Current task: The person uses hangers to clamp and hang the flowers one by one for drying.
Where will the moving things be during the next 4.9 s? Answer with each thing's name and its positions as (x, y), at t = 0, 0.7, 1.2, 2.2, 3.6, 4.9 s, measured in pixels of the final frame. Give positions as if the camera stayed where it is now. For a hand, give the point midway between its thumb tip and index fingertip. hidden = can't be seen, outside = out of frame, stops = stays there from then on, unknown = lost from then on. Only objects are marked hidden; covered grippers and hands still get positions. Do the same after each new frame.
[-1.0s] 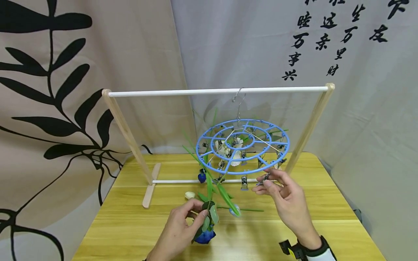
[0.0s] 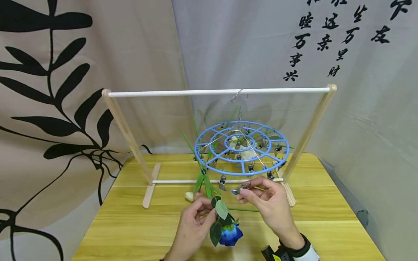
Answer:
blue rose with dark leaves: (227, 227) (229, 222) (226, 221) (220, 216) (203, 202) (199, 189)
white tulip with green stem: (232, 209) (232, 209) (232, 209) (232, 209) (232, 209) (212, 206)
left hand: (215, 209) (220, 207) (221, 206) (216, 203) (195, 186) (185, 174)
right hand: (240, 190) (237, 188) (231, 189) (223, 187) (235, 207) (244, 210)

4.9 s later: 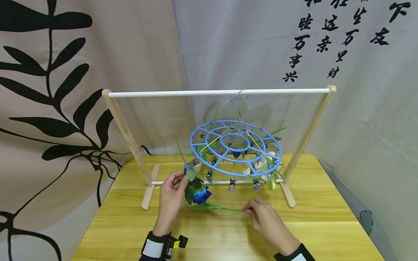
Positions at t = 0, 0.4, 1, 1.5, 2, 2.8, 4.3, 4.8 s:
left hand: (185, 175) (181, 179) (213, 213) (207, 213) (203, 210) (204, 208) (214, 202) (215, 200)
right hand: (243, 211) (242, 210) (241, 207) (251, 194) (248, 185) (241, 186) (229, 188) (227, 186)

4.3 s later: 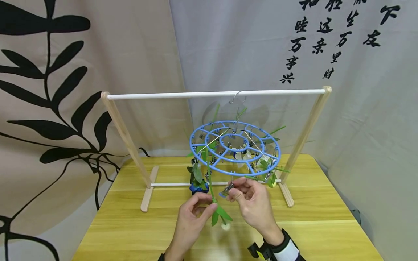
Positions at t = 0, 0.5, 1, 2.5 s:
right hand: (227, 187) (225, 186) (222, 185) (217, 187)

